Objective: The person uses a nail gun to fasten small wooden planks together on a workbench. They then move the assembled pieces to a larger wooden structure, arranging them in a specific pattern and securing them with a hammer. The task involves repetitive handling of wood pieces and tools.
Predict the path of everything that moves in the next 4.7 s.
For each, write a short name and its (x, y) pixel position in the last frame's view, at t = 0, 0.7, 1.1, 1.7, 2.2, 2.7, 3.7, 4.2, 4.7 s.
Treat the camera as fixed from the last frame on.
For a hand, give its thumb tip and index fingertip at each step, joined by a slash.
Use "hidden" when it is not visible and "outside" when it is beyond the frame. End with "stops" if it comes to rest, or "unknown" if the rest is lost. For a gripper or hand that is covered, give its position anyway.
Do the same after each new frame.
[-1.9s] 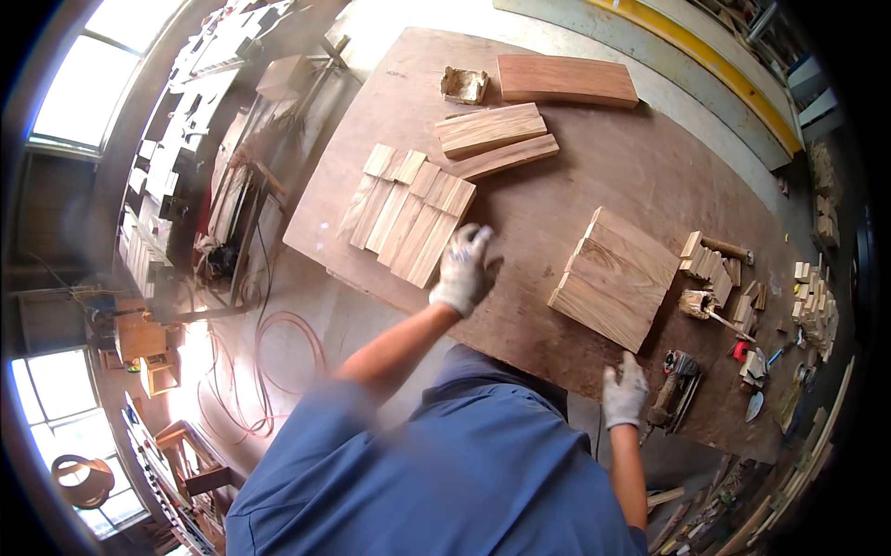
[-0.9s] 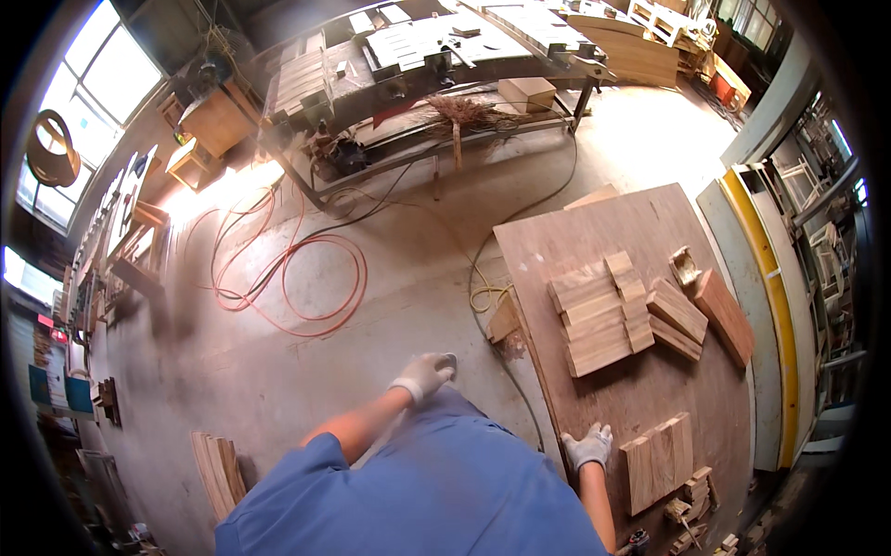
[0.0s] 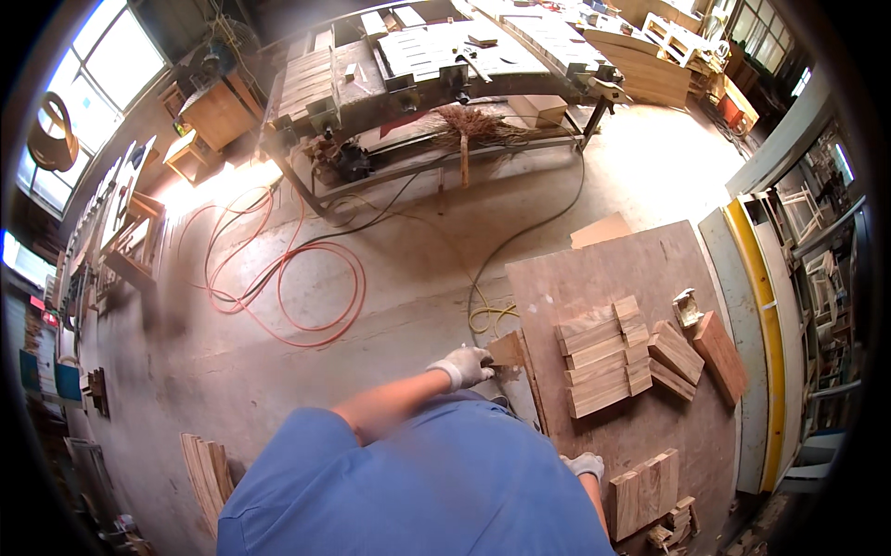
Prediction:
stack of short wooden planks: (606, 356) (606, 356) (605, 355) (571, 390) (577, 388) (572, 369) (451, 87) (431, 46) (423, 47)
left hand: (492, 374)/(490, 361) (500, 365)/(496, 350) (562, 331)/(557, 304) (527, 378)/(513, 362) (539, 379)/(530, 384) (542, 383)/(532, 376) (427, 118)/(427, 120) (413, 73)/(412, 77) (407, 70)/(411, 74)
right hand: (558, 457)/(585, 462) (572, 439)/(592, 442) (578, 402)/(597, 410) (557, 436)/(569, 437) (571, 430)/(573, 438) (569, 420)/(579, 415) (486, 130)/(504, 126) (462, 70)/(474, 70) (447, 61)/(459, 64)

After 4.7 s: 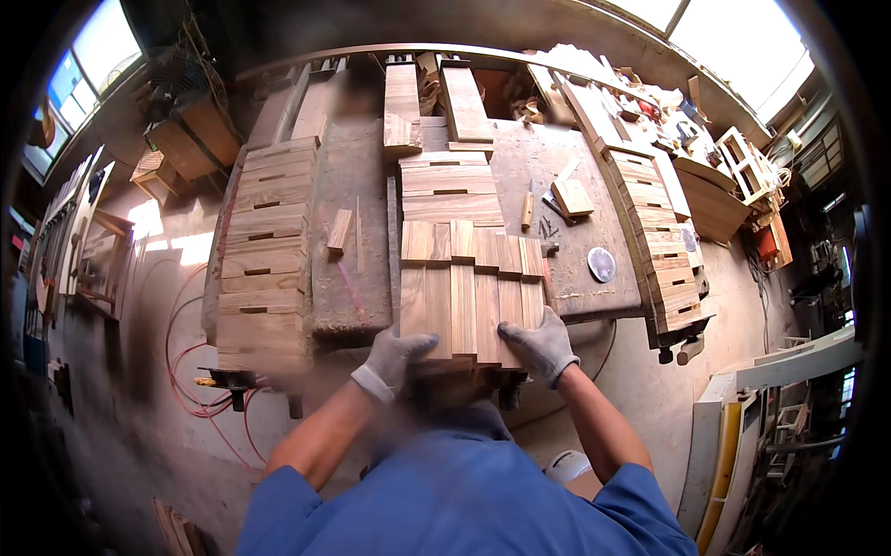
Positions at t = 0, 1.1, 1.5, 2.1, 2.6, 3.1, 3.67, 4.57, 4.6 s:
stack of short wooden planks: (471, 295) (456, 277) stops
wooden wrench bar with center hole: (691, 349) (691, 349) (691, 349) (691, 349) (691, 349) (691, 349) (689, 352) (614, 418) (604, 417)
left hand: (429, 332)/(433, 328) (429, 313)/(393, 318) (439, 301)/(402, 292) (391, 332)/(377, 323) (407, 425)/(382, 420) (411, 406)/(395, 408) (415, 426)/(407, 428) (517, 427)/(508, 414) (520, 425)/(511, 412)
right hand: (503, 325)/(521, 311) (495, 302)/(514, 287) (492, 306)/(518, 295) (551, 331)/(557, 329) (552, 368)/(552, 363) (602, 412)/(602, 418) (681, 347)/(669, 354) (621, 432)/(621, 431) (617, 436)/(618, 431)

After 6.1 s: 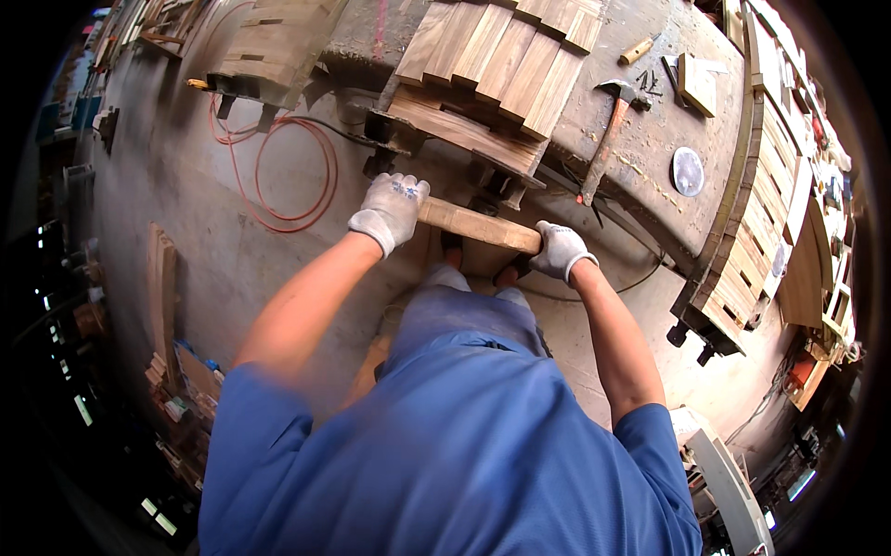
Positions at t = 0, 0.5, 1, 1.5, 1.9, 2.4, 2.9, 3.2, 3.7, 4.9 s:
wooden wrench bar with center hole: (476, 227) (476, 227) (475, 227) (483, 229) (463, 218) (457, 213) (457, 276) (511, 289) (530, 289) (502, 288)
left hand: (407, 207)/(418, 197) (414, 214)/(421, 202) (416, 212)/(424, 196) (450, 222)/(443, 194) (527, 248)/(545, 248) (532, 252)/(544, 247) (473, 247)/(471, 231) (510, 232)/(468, 204) (480, 211)/(477, 208) (493, 217)/(469, 202)
right hand: (532, 264)/(540, 243) (536, 258)/(545, 240) (545, 261)/(555, 244) (541, 265)/(548, 239) (432, 235)/(429, 196) (509, 261)/(529, 232) (520, 285)/(515, 271) (560, 315)/(560, 302) (566, 337)/(574, 321) (552, 324)/(556, 307)

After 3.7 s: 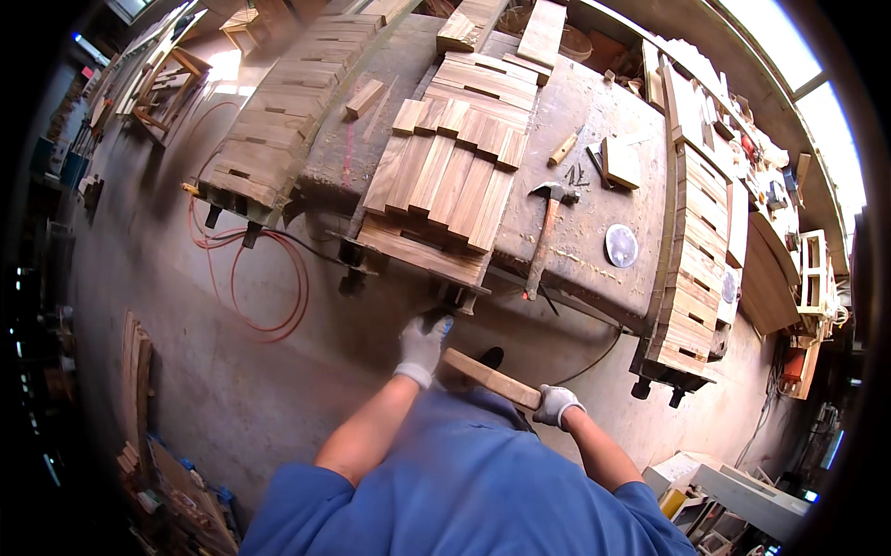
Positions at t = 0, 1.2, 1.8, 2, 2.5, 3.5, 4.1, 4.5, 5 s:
wooden wrench bar with center hole: (493, 379) (473, 381) (403, 369) (357, 332) (334, 294) (357, 297) (354, 314) (352, 302) (350, 290)
left hand: (441, 319)/(438, 316) (452, 322)/(430, 312) (362, 307)/(345, 297) (303, 286)/(290, 287) (295, 263)/(285, 253) (313, 245)/(315, 252) (375, 296)/(385, 293) (370, 304)/(366, 293) (362, 301)/(372, 297)
right hand: (536, 417)/(541, 402) (520, 407)/(521, 393) (454, 389)/(450, 372) (408, 359)/(410, 342) (385, 335)/(389, 316) (393, 344)/(409, 325) (312, 337)/(342, 308) (339, 322)/(352, 289) (372, 290)/(386, 274)

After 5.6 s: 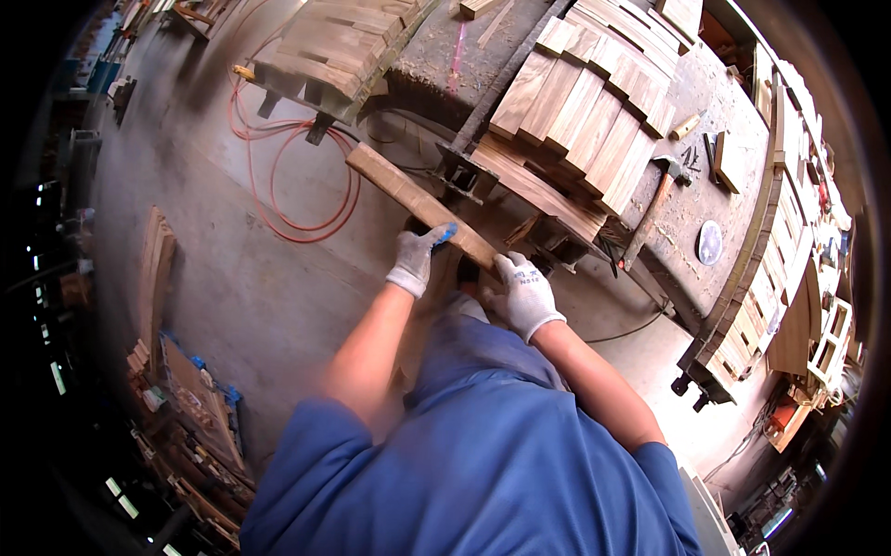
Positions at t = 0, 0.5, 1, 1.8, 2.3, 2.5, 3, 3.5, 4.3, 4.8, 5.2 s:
wooden wrench bar with center hole: (425, 207) (411, 208) (435, 284) (459, 305) (451, 309) (454, 313) (464, 308) (468, 302) (432, 255) (520, 326) (530, 301)
left hand: (446, 227)/(444, 222) (442, 230)/(438, 223) (412, 237)/(382, 214) (457, 216)/(433, 213) (461, 217)/(438, 204) (451, 218)/(438, 216) (454, 217)/(434, 206) (465, 220)/(436, 208) (378, 188)/(360, 176) (489, 166)/(477, 148) (482, 162)/(471, 147)
right hand: (488, 290)/(497, 261) (487, 262)/(483, 249) (474, 323)/(481, 307) (505, 338)/(505, 324) (503, 342)/(503, 328) (504, 345)/(505, 329) (514, 346)/(517, 327) (518, 348)/(520, 326) (493, 326)/(499, 297) (585, 366)/(581, 341) (581, 355)/(585, 331)

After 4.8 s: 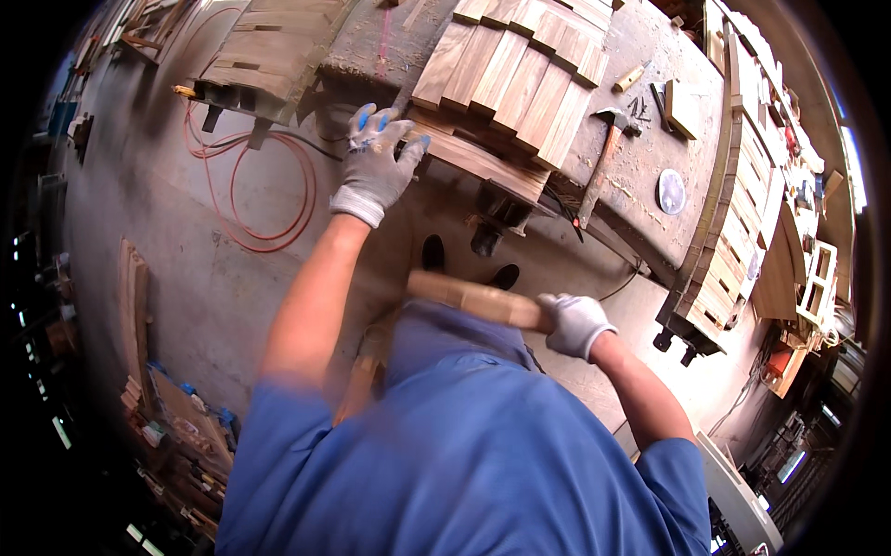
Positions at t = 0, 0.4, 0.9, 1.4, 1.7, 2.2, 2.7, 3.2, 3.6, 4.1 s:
wooden wrench bar with center hole: (480, 300) (485, 273) (643, 253) (712, 197) (691, 176) (691, 188) stops
long wooden spacer block: outside outside outside outside outside outside outside outside (701, 46) (705, 30)
left hand: (421, 142)/(408, 126) (414, 139)/(402, 126) (418, 144)/(405, 129) (388, 135)/(379, 136) (381, 101)/(362, 94) (530, 54)/(505, 19) (535, 69)/(511, 27) (529, 64)/(505, 24) (521, 60)/(499, 20) (530, 60)/(506, 22)
right hand: (553, 332)/(546, 308) (546, 320)/(548, 296) (641, 371)/(652, 345) (696, 231)/(706, 226) (675, 233)/(701, 212) (648, 56)/(662, 49) outside outside (712, 98)/(716, 65) (656, 40)/(659, 22)

